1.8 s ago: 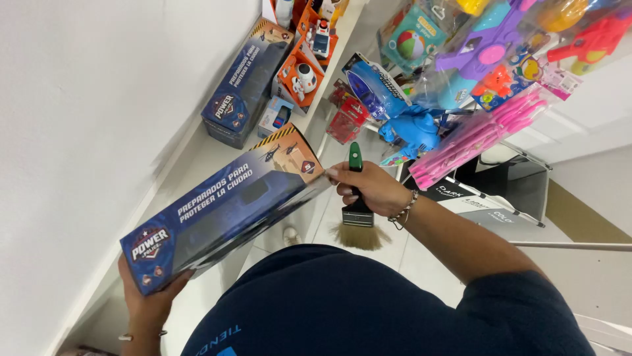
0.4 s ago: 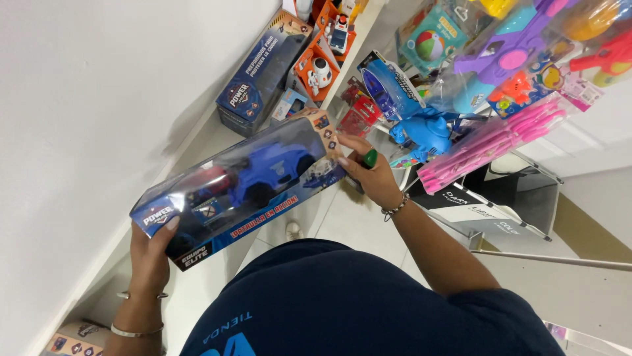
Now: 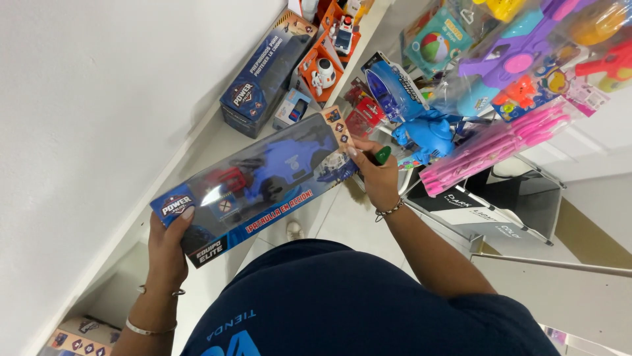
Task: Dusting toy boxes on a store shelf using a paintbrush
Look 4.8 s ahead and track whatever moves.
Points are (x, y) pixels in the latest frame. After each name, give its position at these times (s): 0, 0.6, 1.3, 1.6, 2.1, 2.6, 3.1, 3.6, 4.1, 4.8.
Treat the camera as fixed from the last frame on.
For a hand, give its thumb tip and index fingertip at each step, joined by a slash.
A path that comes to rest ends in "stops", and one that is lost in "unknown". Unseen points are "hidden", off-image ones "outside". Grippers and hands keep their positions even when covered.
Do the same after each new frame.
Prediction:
blue police truck toy box: (257, 186) (95, 351) (81, 346) (72, 342) stops
blue police jeep toy box: (267, 74) (267, 74) (267, 74) (267, 74) (267, 74) (267, 74) (260, 81) (231, 135) (227, 148) (253, 143)
green-handled paintbrush: (371, 176) (330, 193) (319, 203) (338, 205) (385, 194) (392, 136) (389, 132) (358, 168) (368, 157) (254, 227)
left hand: (195, 207)/(177, 198) outside unknown
right hand: (346, 148)/(349, 139) (307, 164)/(304, 166) (300, 179)/(296, 176) (321, 179)/(317, 175) (369, 170)/(365, 165) (375, 129)/(370, 126) (370, 132)/(366, 130) (339, 165)/(334, 162) (368, 139)/(360, 141) (275, 232)/(266, 223)

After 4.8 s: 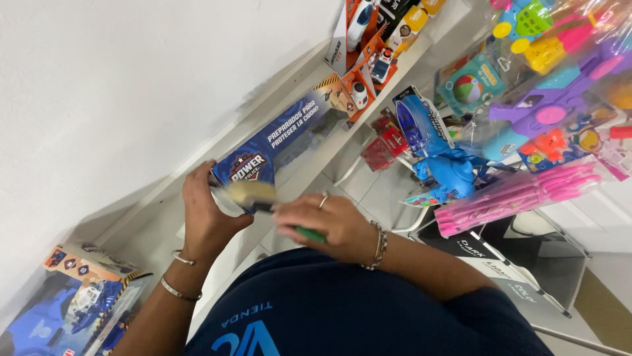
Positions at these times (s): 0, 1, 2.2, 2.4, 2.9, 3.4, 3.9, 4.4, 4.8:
blue police jeep toy box: (281, 143) (285, 170) (280, 138) (281, 136) (273, 137) (289, 141) (278, 141) (263, 140) (265, 152)
green-handled paintbrush: (272, 210) (383, 102) (316, 150) (275, 205) (368, 124) (342, 172) (310, 203) (389, 130) (361, 139)
left hand: (250, 214)/(212, 162) (242, 206)/(212, 179) (227, 158)/(214, 161) (226, 158)/(215, 161) (206, 162)/(231, 175) (208, 168)/(239, 187) (207, 172)/(231, 186) (202, 185)/(189, 173) (210, 192)/(188, 175)
right hand: (290, 218)/(283, 208) (381, 97)/(383, 94) (324, 160)/(325, 155) (285, 215)/(284, 208) (371, 135)/(371, 131) (357, 179)/(355, 175) (322, 207)/(320, 202) (389, 128)/(390, 126) (363, 143)/(363, 141)

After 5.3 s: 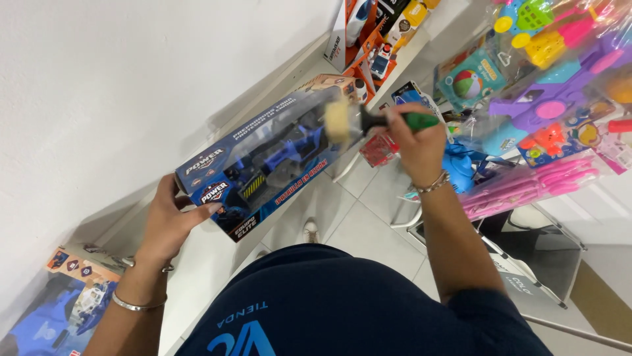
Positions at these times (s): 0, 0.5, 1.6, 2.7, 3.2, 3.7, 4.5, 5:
blue police jeep toy box: (269, 155) (263, 148) (281, 153) (279, 175) (274, 174) (260, 166) (261, 164) (276, 212)
green-handled paintbrush: (373, 121) (370, 117) (280, 169) (331, 151) (363, 149) (376, 147) (360, 164) (419, 140)
left hand: (217, 203)/(188, 176) (237, 216)/(187, 163) (251, 222)/(221, 163) (234, 212)/(198, 181) (225, 206)/(205, 193) (197, 213)/(197, 205) (190, 213)/(213, 211) (190, 205)/(210, 215)
right hand: (387, 117)/(385, 117) (376, 111)/(376, 111) (296, 176)/(292, 171) (335, 168)/(336, 160) (363, 159)/(361, 154) (375, 152)/(374, 149) (366, 171)/(367, 165) (448, 118)/(437, 129)

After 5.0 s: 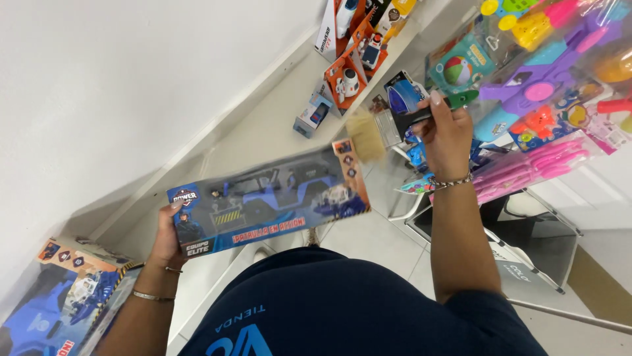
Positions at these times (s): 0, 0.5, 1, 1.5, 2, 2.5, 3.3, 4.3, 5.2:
blue police jeep toy box: (269, 200) (266, 200) (254, 169) (273, 139) (284, 126) (284, 125) (273, 142) (287, 157) (297, 140)
green-handled paintbrush: (407, 121) (406, 135) (410, 134) (379, 153) (343, 168) (297, 212) (302, 198) (388, 161) (392, 158)
left hand: (181, 193)/(202, 203) (173, 196)/(194, 197) (162, 189)/(190, 179) (194, 167)/(226, 168) (202, 161)/(238, 168) (213, 162)/(229, 167) (225, 180)/(193, 156) (196, 154)/(199, 151) (207, 150)/(214, 137)
right hand: (434, 97)/(423, 108) (434, 109)/(419, 122) (437, 116)/(423, 126) (383, 170)/(383, 164) (354, 178)/(354, 170) (304, 221)/(304, 214) (318, 208)/(318, 200) (369, 135)/(366, 138) (378, 120)/(377, 117)

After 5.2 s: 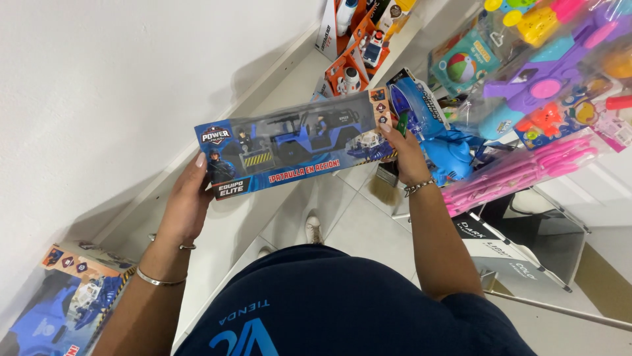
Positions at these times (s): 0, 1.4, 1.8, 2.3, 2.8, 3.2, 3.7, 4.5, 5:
blue police jeep toy box: (296, 143) (307, 130) (313, 123) (312, 118) (305, 116) (304, 107) (322, 104) (340, 101) (330, 126)
green-handled paintbrush: (393, 160) (403, 159) (413, 150) (419, 151) (423, 157) (420, 155) (391, 158) (375, 159) (333, 188)
left hand: (205, 155)/(212, 141) (209, 159)/(216, 141) (234, 164)/(215, 112) (244, 158)/(212, 108) (222, 149)/(206, 118) (217, 148)/(213, 126) (233, 147)/(236, 130) (250, 178)/(250, 142) (271, 170)/(226, 146)
right hand: (378, 122)/(378, 119) (388, 146)/(394, 139) (398, 123)/(403, 132) (404, 110)/(402, 118) (415, 119)/(412, 111) (429, 118)/(420, 99) (402, 139)/(404, 124) (335, 162)/(391, 121) (326, 164)/(320, 155)

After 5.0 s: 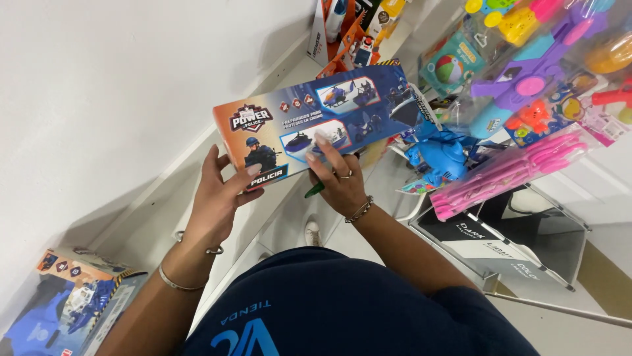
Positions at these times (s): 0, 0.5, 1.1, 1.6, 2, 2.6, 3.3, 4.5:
blue police jeep toy box: (316, 126) (285, 137) (273, 137) (277, 122) (275, 121) (276, 123) (287, 128) (292, 122)
green-handled paintbrush: (321, 186) (383, 156) (399, 154) (395, 144) (397, 140) (400, 141) (401, 154) (334, 189)
left hand: (258, 168)/(216, 148) (227, 194)/(210, 154) (208, 189)/(197, 153) (206, 160)/(202, 134) (205, 161)/(199, 131) (206, 163)/(201, 133) (221, 180)/(203, 143) (288, 193)/(230, 155)
right hand: (314, 163)/(307, 154) (370, 137)/(379, 118) (373, 144)/(388, 123) (372, 137)/(386, 118) (372, 131)/(383, 115) (373, 130)/(384, 113) (381, 138)/(395, 119) (311, 193)/(333, 123)

